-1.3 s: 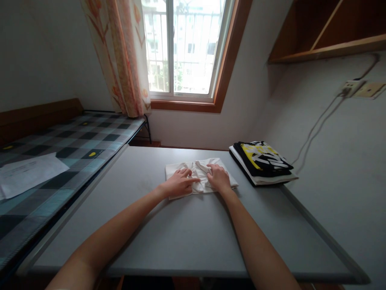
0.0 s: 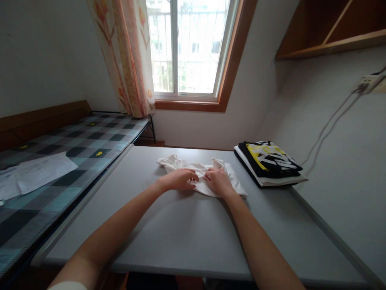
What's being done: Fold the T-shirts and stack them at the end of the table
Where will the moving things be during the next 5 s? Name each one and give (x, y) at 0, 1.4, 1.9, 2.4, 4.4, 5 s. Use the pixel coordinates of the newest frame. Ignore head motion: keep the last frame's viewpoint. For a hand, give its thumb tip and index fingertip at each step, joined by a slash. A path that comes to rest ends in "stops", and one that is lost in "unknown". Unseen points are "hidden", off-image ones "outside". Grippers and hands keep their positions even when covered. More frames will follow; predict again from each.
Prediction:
white T-shirt: (201, 176) (203, 165) (195, 173) (200, 171) (137, 176) (122, 170)
black T-shirt with yellow and white print: (270, 157) (270, 157) (270, 157) (270, 157) (269, 155) (197, 169)
left hand: (193, 184)/(198, 183) (165, 145)/(168, 144) (177, 155)/(177, 157) (182, 175)/(185, 171) (142, 180)/(146, 168) (159, 171)/(158, 171)
right hand: (204, 176)/(205, 179) (247, 156)/(242, 157) (215, 172)/(219, 163) (222, 186)/(217, 173) (262, 155)/(265, 155) (194, 186)/(194, 176)

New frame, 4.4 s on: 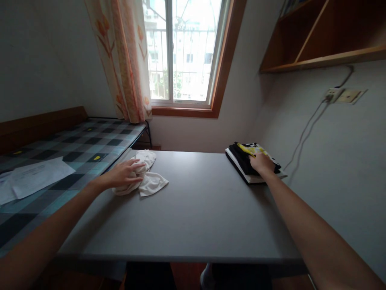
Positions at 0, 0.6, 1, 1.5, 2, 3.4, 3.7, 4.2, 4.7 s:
white T-shirt: (139, 173) (125, 168) stops
black T-shirt with yellow and white print: (253, 155) (191, 168) (186, 170) (191, 171) (184, 165) (195, 172) (187, 169) (180, 188) (133, 166)
black T-shirt with grey print: (249, 168) (249, 168) (249, 168) (249, 168) (249, 168) (249, 168) (249, 168) (249, 168) (254, 158)
left hand: (141, 180)/(144, 169) (157, 172)/(156, 172) (178, 174)/(180, 165) (183, 186)/(183, 182) (154, 157)/(154, 160) (152, 155)/(153, 153) (185, 177)/(185, 164) (179, 155)/(182, 157) (132, 156)/(128, 154)
right hand: (249, 155)/(252, 155) (189, 185)/(189, 176) (202, 157)/(198, 158) (199, 176)/(196, 168) (199, 168)/(197, 169) (239, 135)/(237, 140) (204, 131)/(202, 136) (187, 165)/(179, 166) (243, 164)/(251, 162)

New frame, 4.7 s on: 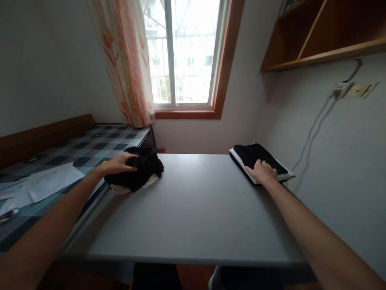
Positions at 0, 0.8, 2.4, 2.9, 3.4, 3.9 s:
black T-shirt with yellow and white print: (138, 168) (125, 169) stops
black T-shirt with grey print: (258, 158) (189, 163) (191, 178) (205, 165) (188, 169) (165, 175)
left hand: (136, 159)/(133, 157) (175, 170)/(179, 165) (176, 142)/(176, 134) (191, 168)/(192, 157) (175, 167)/(176, 157) (150, 131)/(153, 122)
right hand: (247, 165)/(256, 162) (206, 144)/(204, 143) (202, 149)/(202, 155) (219, 126)/(204, 130) unknown

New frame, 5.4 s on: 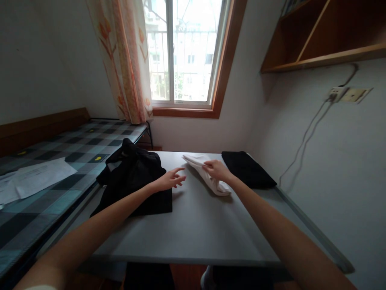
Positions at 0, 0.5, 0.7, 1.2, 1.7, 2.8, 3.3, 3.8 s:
white T-shirt: (209, 176) (187, 176) (192, 172) (187, 178) (186, 179) (196, 184) (198, 169) (199, 187)
left hand: (186, 177)/(187, 174) (184, 163)/(189, 164) (169, 163)/(172, 156) (179, 176)/(182, 172) (177, 175)/(170, 176) (190, 183)/(190, 183) (147, 140)/(142, 143) (208, 151)/(208, 146)
right hand: (203, 168)/(206, 174) (192, 163)/(188, 164) (215, 157)/(212, 157) (197, 179)/(194, 171) (207, 169)/(211, 172) (207, 157)/(208, 160) unknown

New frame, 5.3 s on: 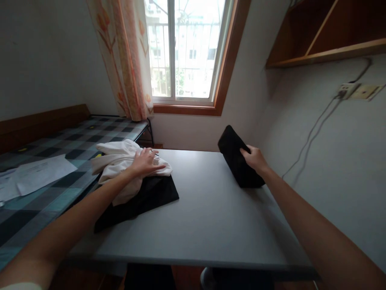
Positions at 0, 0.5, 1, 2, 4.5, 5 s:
white T-shirt: (125, 165) (117, 189) stops
black T-shirt with pink print: (239, 158) (206, 143) (199, 171) (211, 180) (204, 180) (203, 171)
left hand: (165, 168)/(159, 154) (196, 164)/(195, 147) (203, 192)/(201, 187) (201, 198)/(201, 185) (148, 166)/(152, 162) (187, 152)/(184, 151)
right hand: (238, 148)/(237, 148) (228, 139)/(223, 141) (209, 166)/(207, 159) (219, 170)/(218, 164) (233, 155)/(233, 154) (211, 131)/(209, 135)

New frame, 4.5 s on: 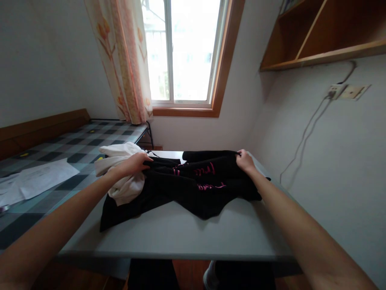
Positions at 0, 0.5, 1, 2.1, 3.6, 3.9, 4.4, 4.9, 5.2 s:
black T-shirt with pink print: (204, 179) (203, 168) (130, 128) (131, 160) stops
left hand: (150, 167)/(154, 163) (187, 152)/(184, 151) (87, 64)/(75, 62) (179, 161)/(178, 156) (200, 177)/(198, 169) (199, 178)/(198, 170) (198, 178)/(197, 171) (197, 178)/(197, 174) (155, 152)/(146, 140)
right hand: (231, 155)/(231, 154) (209, 132)/(207, 136) (217, 132)/(217, 133) (221, 169)/(217, 169) (222, 173)/(226, 167) stops

